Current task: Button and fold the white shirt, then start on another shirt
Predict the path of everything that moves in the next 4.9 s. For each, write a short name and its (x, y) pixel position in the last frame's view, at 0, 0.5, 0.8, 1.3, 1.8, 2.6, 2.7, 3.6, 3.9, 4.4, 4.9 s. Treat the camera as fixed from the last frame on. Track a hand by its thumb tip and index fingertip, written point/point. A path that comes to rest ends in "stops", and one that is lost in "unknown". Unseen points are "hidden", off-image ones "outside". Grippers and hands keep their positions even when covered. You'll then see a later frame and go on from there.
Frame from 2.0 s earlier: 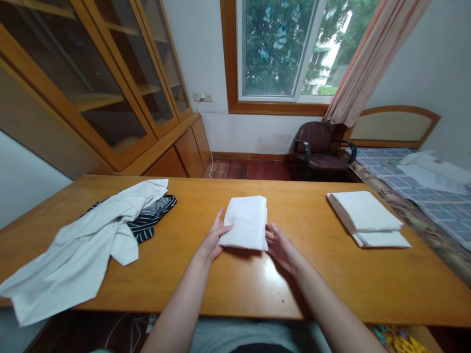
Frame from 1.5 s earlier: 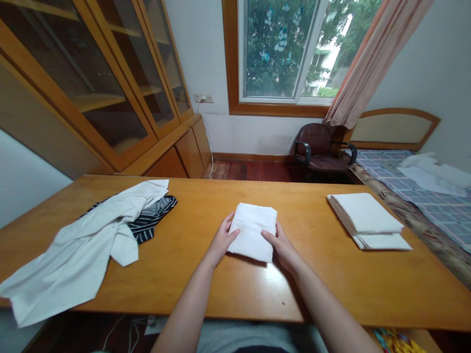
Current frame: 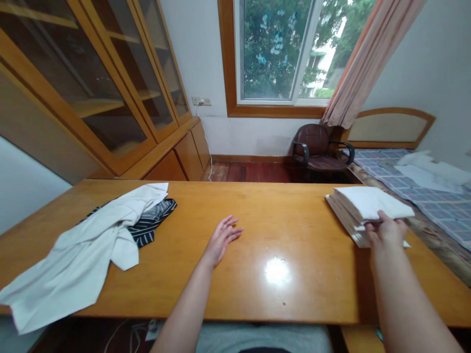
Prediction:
white long-sleeved button-up shirt: (85, 250) (85, 250) (85, 250) (85, 250) (85, 250) (85, 250) (85, 250) (77, 246) (78, 246) (138, 210) (137, 179)
left hand: (231, 226)/(231, 218) (232, 226)/(232, 219) (232, 226)/(233, 220) (232, 227)/(235, 221) (232, 227)/(235, 221) (212, 225)/(214, 223) (197, 223)/(200, 221) (138, 209)/(124, 214) (122, 204)/(117, 205) (104, 183)/(101, 182) (72, 133)/(72, 127)

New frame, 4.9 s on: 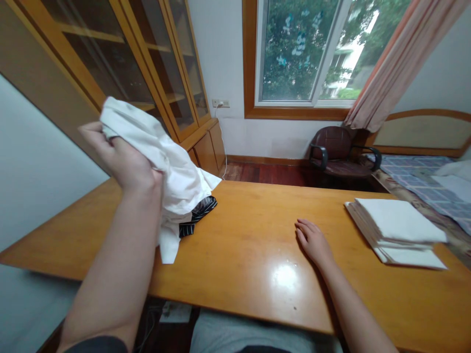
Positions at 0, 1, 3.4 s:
white long-sleeved button-up shirt: (169, 172) (196, 225) (260, 244)
left hand: (123, 130)/(123, 125) (254, 246)/(264, 249) (155, 204)/(153, 207)
right hand: (297, 230)/(293, 225) (256, 223)/(256, 214) (329, 211)/(329, 212)

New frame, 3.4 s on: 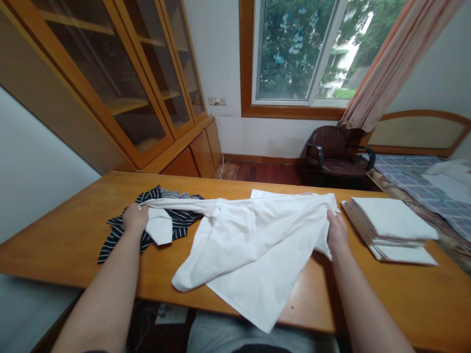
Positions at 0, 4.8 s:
white long-sleeved button-up shirt: (258, 245) (296, 266)
left hand: (149, 205)/(147, 208) (232, 231)/(246, 224)
right hand: (326, 211)/(326, 211) (318, 224)/(310, 223)

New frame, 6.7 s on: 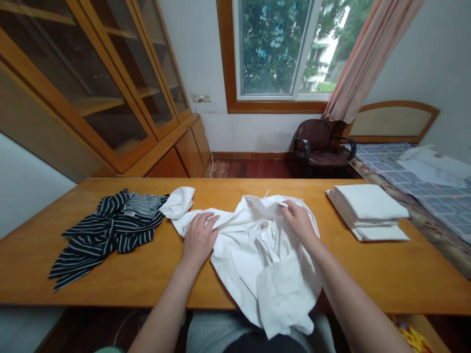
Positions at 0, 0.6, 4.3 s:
white long-sleeved button-up shirt: (261, 255) (266, 245) (262, 259)
left hand: (215, 228)/(220, 219) (199, 212)/(205, 204) (198, 202)/(200, 197)
right hand: (283, 208)/(278, 209) (327, 193)/(322, 195) (341, 169)/(331, 174)

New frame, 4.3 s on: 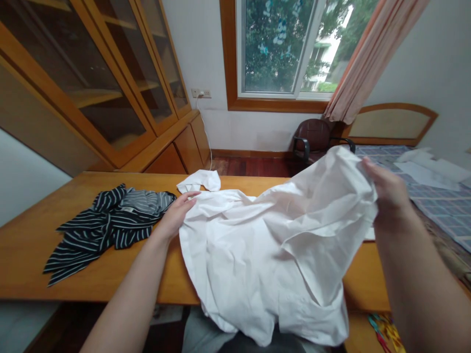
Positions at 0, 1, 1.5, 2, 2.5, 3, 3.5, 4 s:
white long-sleeved button-up shirt: (265, 257) (261, 264) (261, 263) (258, 262) (259, 256) (256, 257) (258, 258) (253, 255)
left hand: (199, 199)/(201, 194) (231, 248)/(232, 251) (213, 239)/(213, 240) (224, 208)/(216, 203) (222, 191)/(221, 194) (237, 192)/(238, 187) (242, 224)/(252, 218) (240, 216)/(249, 209)
right hand: (346, 167)/(336, 172) (258, 225)/(258, 221) (292, 215)/(300, 216) (277, 212)/(283, 210) (276, 186)/(279, 193) (262, 191)/(260, 189) (291, 247)/(294, 243) (292, 276)/(281, 257)

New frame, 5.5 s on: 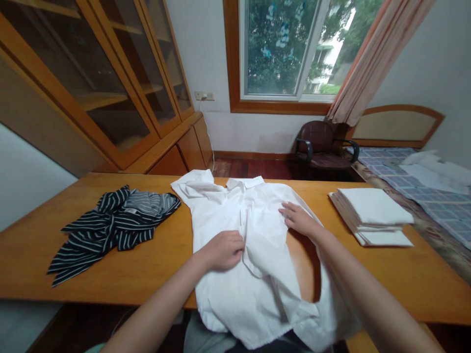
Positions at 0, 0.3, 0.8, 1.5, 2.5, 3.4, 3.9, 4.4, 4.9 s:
white long-sleeved button-up shirt: (249, 255) (248, 253) (241, 252) (240, 253) (243, 264) (246, 244) stops
left hand: (240, 252)/(243, 255) (256, 275)/(261, 265) (225, 282)/(229, 285) (226, 231)/(227, 220) (235, 202)/(239, 197) (238, 200)/(238, 197) (243, 205)/(246, 202) stops
right hand: (287, 220)/(279, 211) (286, 219)/(279, 210) (291, 219)/(282, 209) (267, 227)/(262, 217) (249, 201)/(240, 194) (252, 198)/(251, 198) (253, 200)/(252, 201) stops

